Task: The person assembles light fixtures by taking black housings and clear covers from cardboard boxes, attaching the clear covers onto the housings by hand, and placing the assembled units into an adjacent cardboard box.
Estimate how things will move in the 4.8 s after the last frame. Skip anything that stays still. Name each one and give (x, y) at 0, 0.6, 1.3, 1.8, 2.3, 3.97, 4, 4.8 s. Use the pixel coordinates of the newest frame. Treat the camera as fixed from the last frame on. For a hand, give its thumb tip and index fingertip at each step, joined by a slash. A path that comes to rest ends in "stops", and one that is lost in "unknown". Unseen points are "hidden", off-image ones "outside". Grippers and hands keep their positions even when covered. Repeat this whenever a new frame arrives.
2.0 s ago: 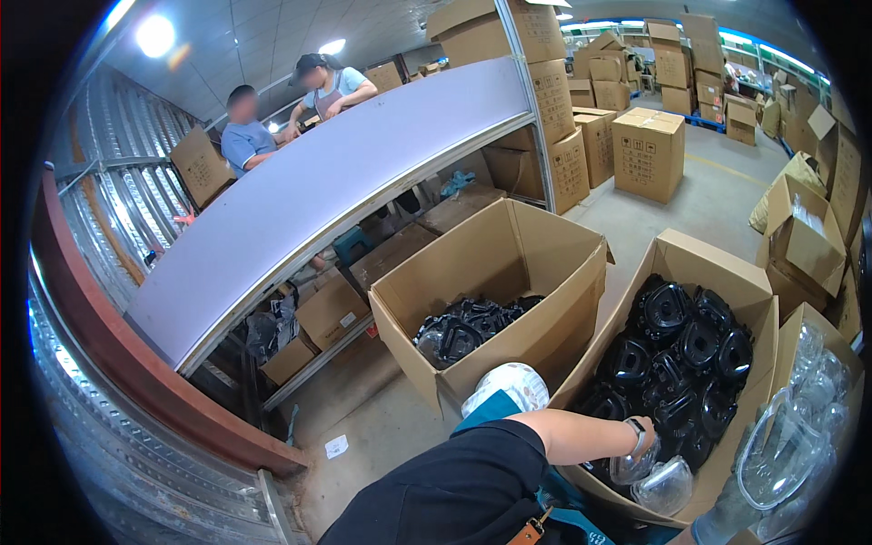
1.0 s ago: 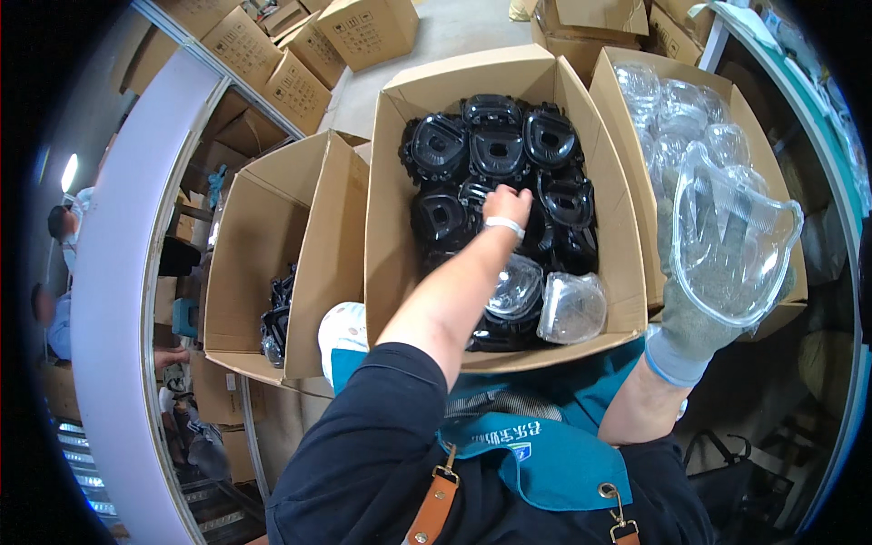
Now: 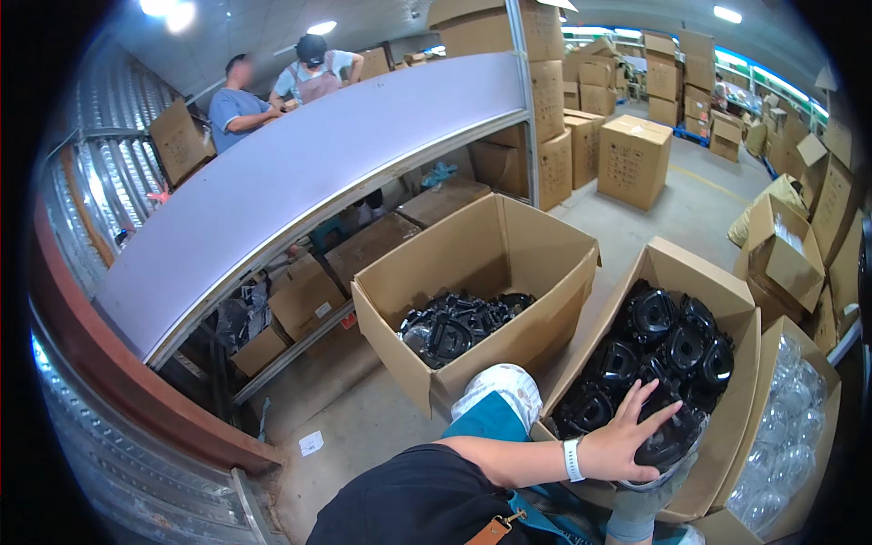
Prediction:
clear plastic cover: (665, 463) (665, 443) (657, 454) (673, 408) (642, 427) (625, 424) (627, 422) hidden
black plastic housing: (668, 428) (649, 434) (649, 445) (671, 425) (657, 427) (636, 418) (637, 416) hidden
clear plastic cover: (669, 480) (669, 480) (669, 480) (669, 480) (669, 480) (669, 480) (669, 480) (639, 481)
left hand: (653, 477)/(675, 403) (646, 459)/(657, 409) (652, 458)/(665, 419) (627, 391)/(653, 395) (620, 373)/(654, 377) (607, 366)/(623, 390) (609, 367)/(623, 389) (505, 298)/(500, 289)
right hand: (666, 455)/(686, 422) (640, 466)/(688, 424) (683, 459)/(665, 431) (649, 429)/(716, 421) (659, 466)/(674, 443) (619, 446)/(660, 431) (618, 445)/(658, 429) (639, 505)/(639, 459)

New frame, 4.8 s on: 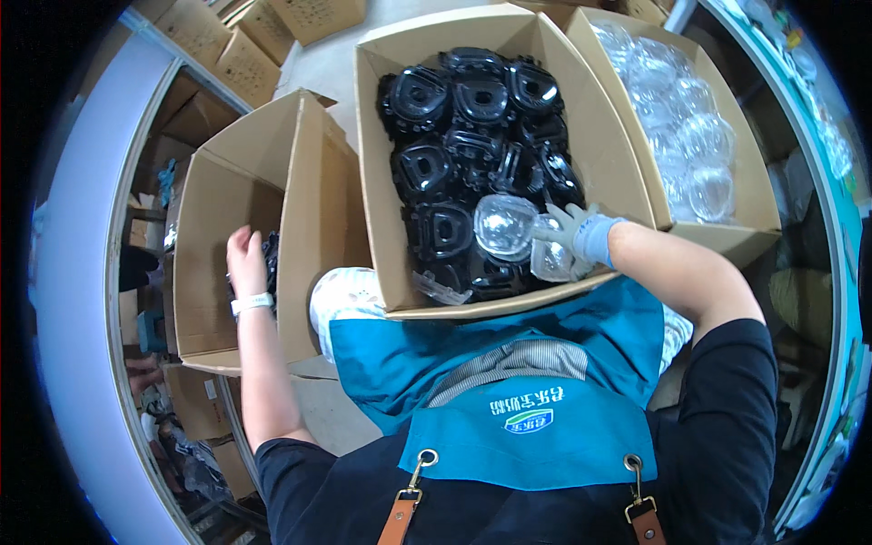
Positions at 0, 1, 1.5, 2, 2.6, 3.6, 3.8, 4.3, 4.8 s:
clear plastic cover: (556, 252) hidden hidden (632, 121) (708, 155) (661, 158) (651, 158) (638, 161) (663, 158)
black plastic housing: (561, 177) hidden hidden hidden (552, 163) (540, 163) (518, 173) (494, 175) (521, 160)
right hand: (579, 274)/(535, 234) (574, 266)/(539, 233) (570, 262)/(540, 227) (630, 159)/(635, 112) (743, 161)/(732, 122) (710, 152)/(675, 121) (694, 153)/(671, 121) (668, 149)/(656, 120) (699, 155)/(667, 119)

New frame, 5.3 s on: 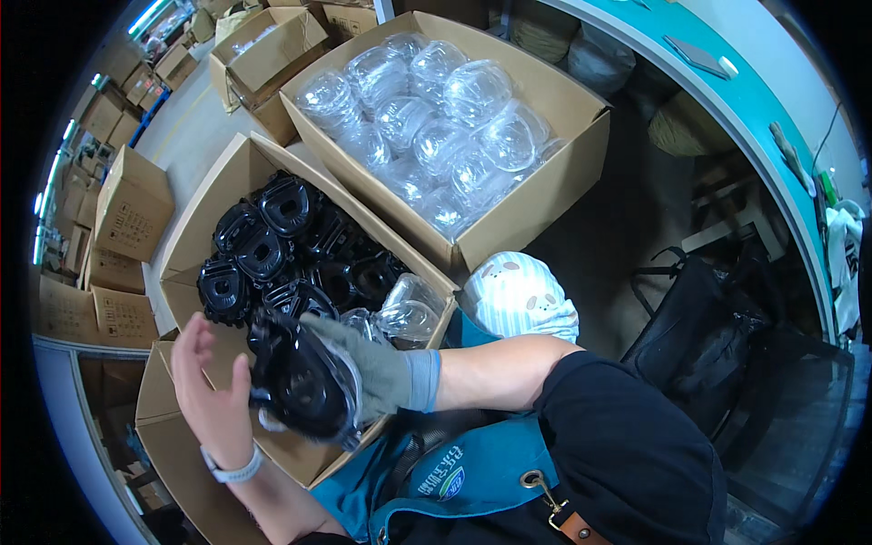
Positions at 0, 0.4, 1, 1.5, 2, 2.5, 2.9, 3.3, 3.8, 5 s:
clear plastic cover: (337, 381) (312, 328) (297, 340) (291, 358) (286, 320) (274, 371) (278, 374) (296, 376) (319, 355) (257, 392)
black plastic housing: (300, 379) (296, 341) (291, 349) (295, 367) (296, 331) (272, 351) (276, 367) (289, 365) (315, 351) (258, 387)
left hand: (258, 374)/(218, 326) (302, 365)/(271, 315) (296, 358)/(277, 320) (254, 379)/(270, 320) (247, 363)/(261, 333) (227, 366)/(250, 335) (229, 363)/(251, 363) (234, 372)/(265, 359) (256, 356)/(277, 348) (217, 392)/(220, 376)
right hand: (303, 324)/(264, 361) (312, 324)/(297, 272) (314, 383)/(291, 296) (309, 351)/(289, 292) (301, 367)/(316, 251) (304, 367)/(317, 358) (303, 325)/(297, 331) (308, 353)/(313, 353) (343, 336)/(332, 322) (304, 419)/(272, 389)

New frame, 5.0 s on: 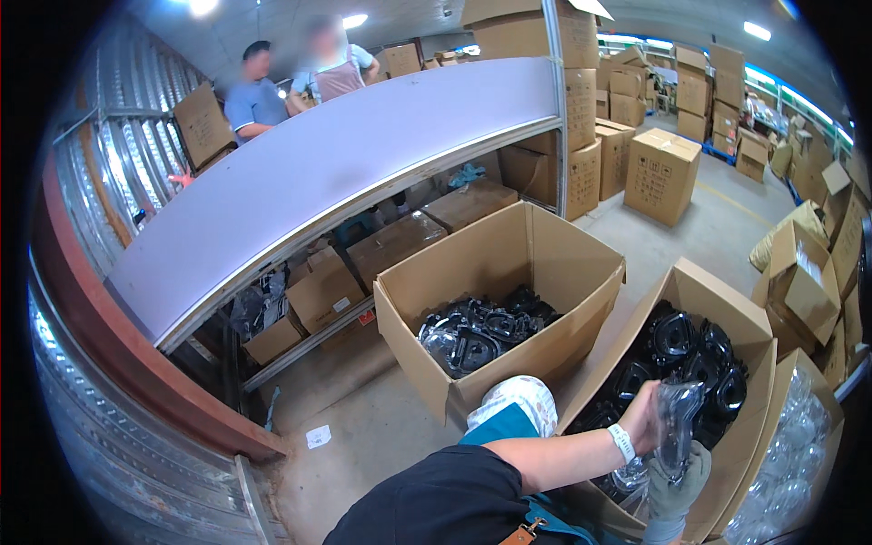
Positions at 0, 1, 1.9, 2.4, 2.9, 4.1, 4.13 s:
clear plastic cover: (676, 426) (610, 427) (649, 468) (600, 384) (582, 373) hidden hidden
black plastic housing: (681, 429) (610, 433) (651, 447) (591, 380) (577, 358) hidden hidden
clear plastic cover: (653, 501) (653, 501) (653, 501) (653, 501) (644, 504) (706, 443) (707, 439)
left hand: (661, 378)/(683, 391) (597, 399)/(600, 390) (591, 449)/(634, 391) (577, 407)/(567, 357) (564, 407)/(545, 365) (682, 453)/(683, 456) (688, 446)/(687, 450)
right hand: (655, 465)/(686, 445) (598, 474)/(620, 453) (606, 492)/(638, 455) (662, 481)/(689, 447) (647, 516)/(668, 487) (691, 477)/(722, 436) (680, 480)/(729, 436)

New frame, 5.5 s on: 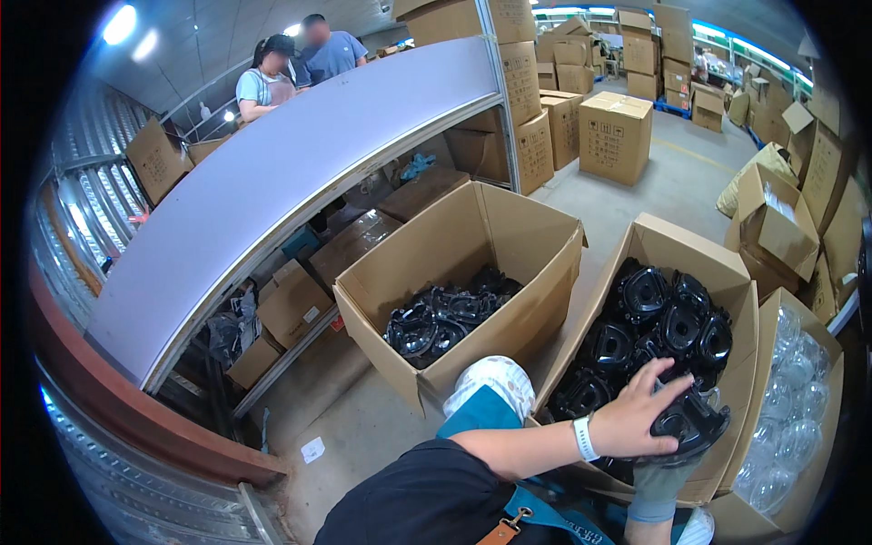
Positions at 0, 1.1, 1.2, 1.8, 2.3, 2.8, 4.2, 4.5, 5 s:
clear plastic cover: (677, 447) (656, 424) (653, 423) (648, 433) (679, 411) (647, 420) (635, 418) (603, 403) (510, 358)
black plastic housing: (685, 420) (632, 417) (631, 423) (635, 438) (679, 428) (659, 424) (646, 419) (614, 404) (523, 353)
left hand: (670, 439)/(687, 371) (629, 437)/(642, 381) (630, 441)/(643, 384) (628, 464)/(654, 394) (639, 404)/(657, 403) (624, 366)/(657, 374) (614, 371)/(638, 373) (581, 346)/(602, 361) (460, 317)/(500, 321)
right hand: (678, 430)/(691, 396) (634, 454)/(683, 410) (632, 455)/(680, 411) (667, 437)/(661, 402) (668, 430)/(715, 417) (671, 458)/(681, 441) (633, 444)/(661, 431) (659, 432)/(668, 407) (609, 463)/(620, 416)

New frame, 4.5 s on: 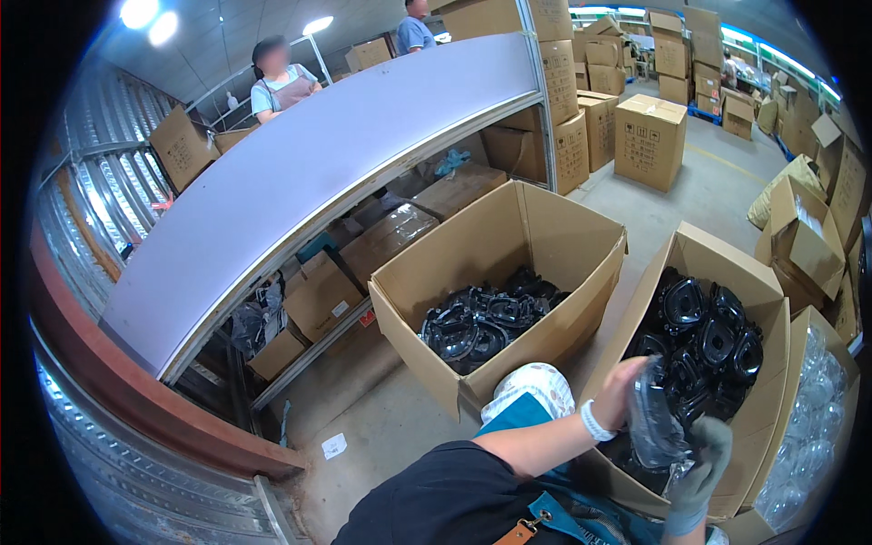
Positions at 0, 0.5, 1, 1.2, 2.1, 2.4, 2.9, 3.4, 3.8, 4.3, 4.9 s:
clear plastic cover: (654, 420) (575, 373) (566, 381) (540, 364) hidden hidden hidden hidden hidden hidden hidden
black plastic housing: (661, 420) (583, 367) (573, 362) (550, 349) hidden hidden hidden hidden hidden hidden hidden
clear plastic cover: hidden (658, 435) (650, 433) (658, 430) (752, 469) (732, 429) (786, 457) (785, 455) (773, 455) (737, 448) (730, 456)
black plastic housing: hidden hidden hidden hidden (692, 407) (692, 407) (692, 407) (693, 410) (694, 408) (738, 445) (717, 451)
left hand: (634, 360)/(652, 376) (521, 327)/(558, 333) (504, 337)/(542, 335) (509, 309)/(537, 323) (457, 277)/(463, 280) (665, 397)/(683, 369) (743, 396)/(742, 386) (688, 406)/(682, 399) (697, 419)/(688, 404) (751, 438)/(758, 413) (718, 484)/(736, 418)
right hand: (700, 449)/(709, 424) (639, 476)/(653, 428) (635, 450)/(654, 408) (647, 431)/(674, 401) (778, 495)/(753, 455) (698, 473)/(757, 419) (795, 477)/(801, 442) (783, 465)/(808, 437) (776, 450)/(800, 437) (760, 447)/(762, 418) (745, 463)/(758, 429)

